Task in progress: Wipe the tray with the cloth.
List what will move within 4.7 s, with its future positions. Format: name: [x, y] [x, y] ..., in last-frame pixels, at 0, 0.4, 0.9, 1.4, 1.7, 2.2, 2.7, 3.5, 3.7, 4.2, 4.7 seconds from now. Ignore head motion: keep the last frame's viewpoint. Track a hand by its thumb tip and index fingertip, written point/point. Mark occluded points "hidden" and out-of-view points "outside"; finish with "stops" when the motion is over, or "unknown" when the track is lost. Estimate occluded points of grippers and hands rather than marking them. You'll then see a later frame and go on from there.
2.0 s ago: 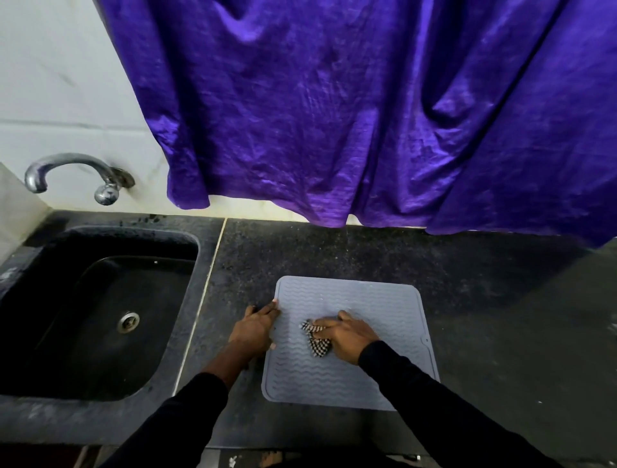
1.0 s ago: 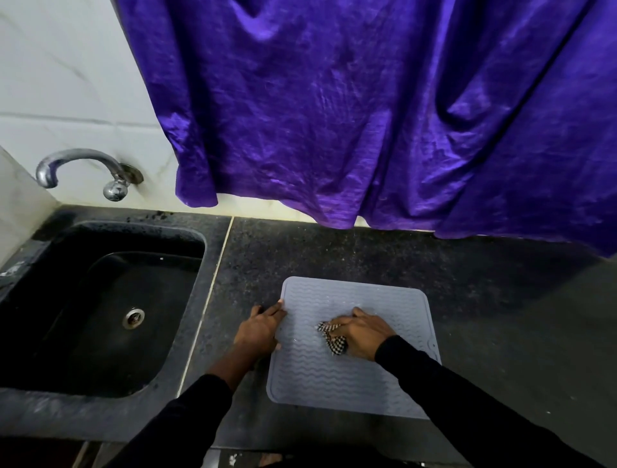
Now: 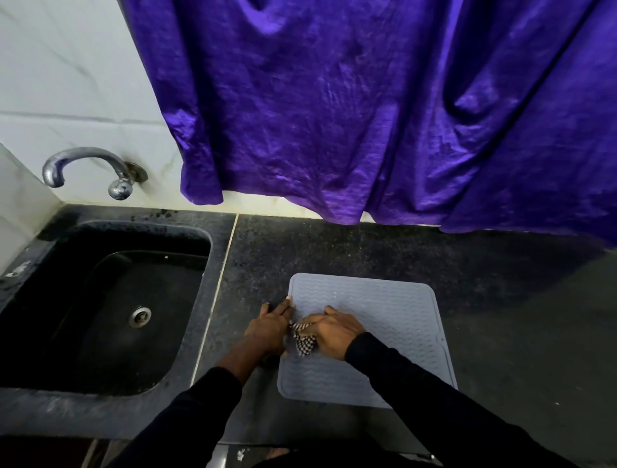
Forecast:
black and white checkered cloth: [303, 339] [310, 353] [314, 352] [352, 348] [338, 357] [365, 343] [392, 361] [411, 360] [404, 347] [429, 364] [425, 362]
left hand: [285, 351]/[291, 307] [287, 346]/[290, 306] [290, 351]/[292, 306] [283, 338]/[294, 306] [286, 338]/[294, 307] [286, 341]/[296, 307] stops
right hand: [312, 340]/[298, 332] [325, 360]/[302, 348] [327, 353]/[308, 345] [363, 352]/[345, 344] [353, 362]/[332, 354] [381, 348]/[360, 339] [407, 365]/[385, 356] [431, 368]/[406, 360] [422, 354]/[398, 343] [449, 371]/[422, 359] [443, 372]/[418, 357]

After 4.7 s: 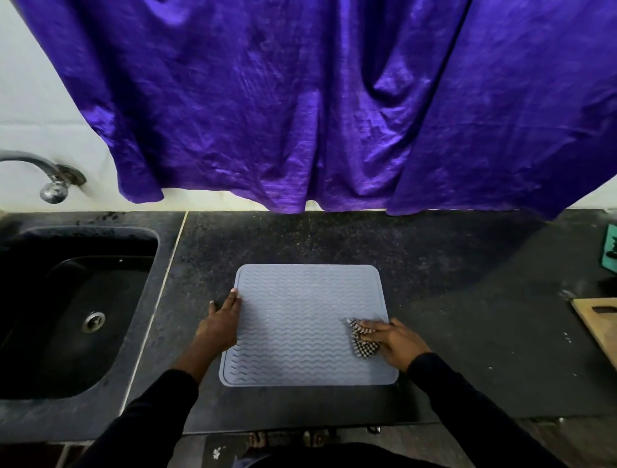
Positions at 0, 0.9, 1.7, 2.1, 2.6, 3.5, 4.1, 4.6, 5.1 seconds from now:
black and white checkered cloth: [362, 339] [378, 356] [362, 354] [328, 341] [356, 350] [326, 341] [316, 358] [271, 359] [283, 342]
left hand: [228, 335]/[237, 297] [224, 337]/[235, 297] [229, 334]/[238, 297] [230, 337]/[238, 297] [230, 335]/[237, 298] [225, 334]/[235, 298] [224, 341]/[232, 303] [226, 348]/[229, 302] [228, 347]/[231, 301]
right hand: [378, 346]/[355, 334] [398, 367]/[371, 354] [379, 363]/[357, 351] [346, 346]/[323, 338] [376, 360]/[351, 346] [345, 356]/[321, 340] [336, 373]/[311, 360] [286, 363]/[265, 358] [299, 344]/[278, 339]

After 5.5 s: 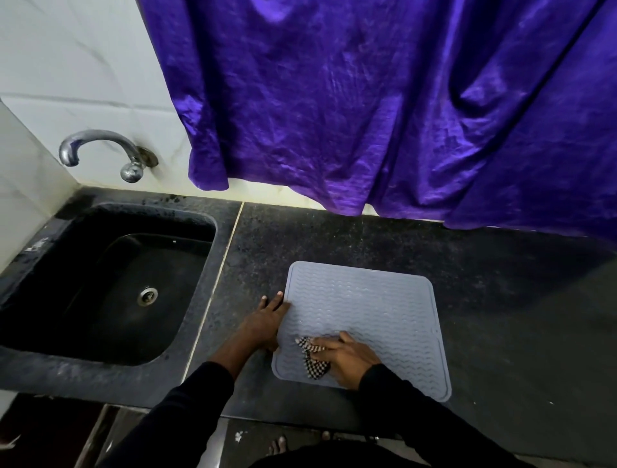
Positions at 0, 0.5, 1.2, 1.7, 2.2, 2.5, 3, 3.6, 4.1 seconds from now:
black and white checkered cloth: [313, 357] [297, 345] [300, 349] [300, 373] [295, 366] [329, 380] [319, 372] [358, 372] [381, 384]
left hand: [282, 343]/[288, 296] [275, 349]/[285, 299] [273, 357]/[284, 299] [276, 357]/[285, 297] [275, 361]/[284, 297] [280, 354]/[285, 295] [278, 360]/[282, 298] stops
right hand: [327, 369]/[309, 357] [312, 348]/[295, 339] [315, 351]/[299, 345] [318, 378]/[299, 375] [307, 370]/[291, 361] [347, 385]/[329, 383] [333, 377]/[318, 372] [372, 387]/[351, 368] [405, 393]/[378, 385]

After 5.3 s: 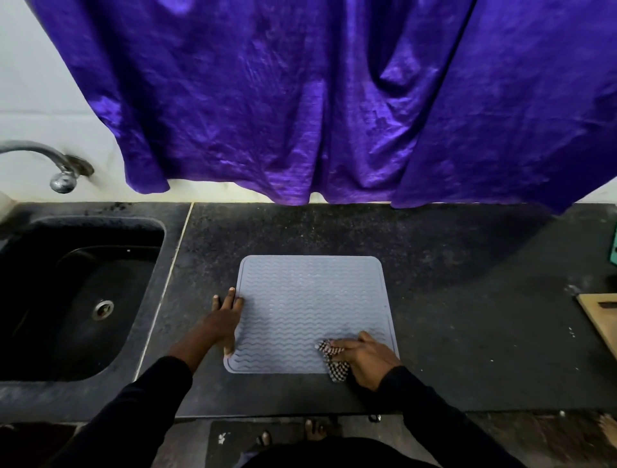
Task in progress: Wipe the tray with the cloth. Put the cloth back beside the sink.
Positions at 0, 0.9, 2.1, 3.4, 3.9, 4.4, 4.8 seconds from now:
black and white checkered cloth: [335, 360] [370, 362] [296, 277] [22, 240] [10, 213] [21, 210] [19, 210]
left hand: [233, 351]/[235, 293] [233, 348]/[235, 292] [293, 276]/[294, 262] outside outside [6, 223]/outside [6, 231]/outside
right hand: [354, 364]/[330, 361] [397, 381]/[368, 365] [305, 290]/[293, 241] [25, 234]/[27, 226] [12, 209]/[20, 201] [24, 206]/[23, 204] [26, 217]/[25, 207]

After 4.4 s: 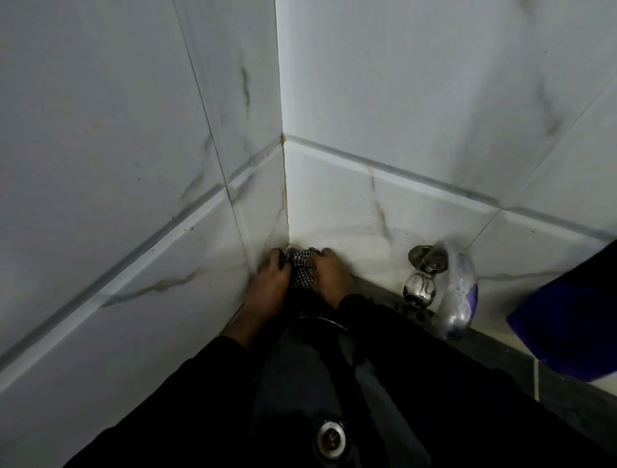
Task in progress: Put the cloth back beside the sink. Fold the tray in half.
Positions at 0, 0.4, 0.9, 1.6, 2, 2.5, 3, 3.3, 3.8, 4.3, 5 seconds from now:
left hand: [291, 286]/[288, 267] [286, 296]/[281, 271] [333, 366]/[321, 323] outside outside outside outside outside outside outside outside
right hand: [316, 271]/[311, 264] [315, 289]/[313, 270] [363, 362]/[368, 328] outside outside outside outside outside unknown

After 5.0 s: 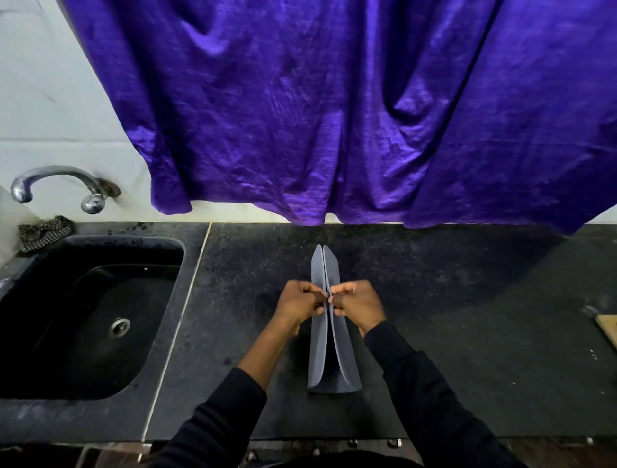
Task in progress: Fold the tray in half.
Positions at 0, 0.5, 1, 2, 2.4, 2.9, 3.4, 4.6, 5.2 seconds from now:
grey silicone tray mat: [329, 326] [329, 328] [322, 323] [238, 293] [236, 304] [239, 303] [237, 303] [227, 304] [230, 310]
left hand: [325, 295]/[327, 296] [330, 295]/[326, 298] [306, 286]/[311, 265] [203, 271]/[203, 266] [203, 288]/[205, 287] [202, 297]/[204, 292] [198, 336]/[199, 334] [194, 363]/[199, 359] [193, 383]/[196, 381]
right hand: [331, 301]/[328, 293] [327, 311]/[325, 302] [332, 297]/[319, 287] [247, 266]/[230, 270] [249, 279]/[234, 283] [240, 290]/[237, 286] [232, 255]/[231, 252] [215, 308]/[218, 302] [227, 384]/[234, 376]

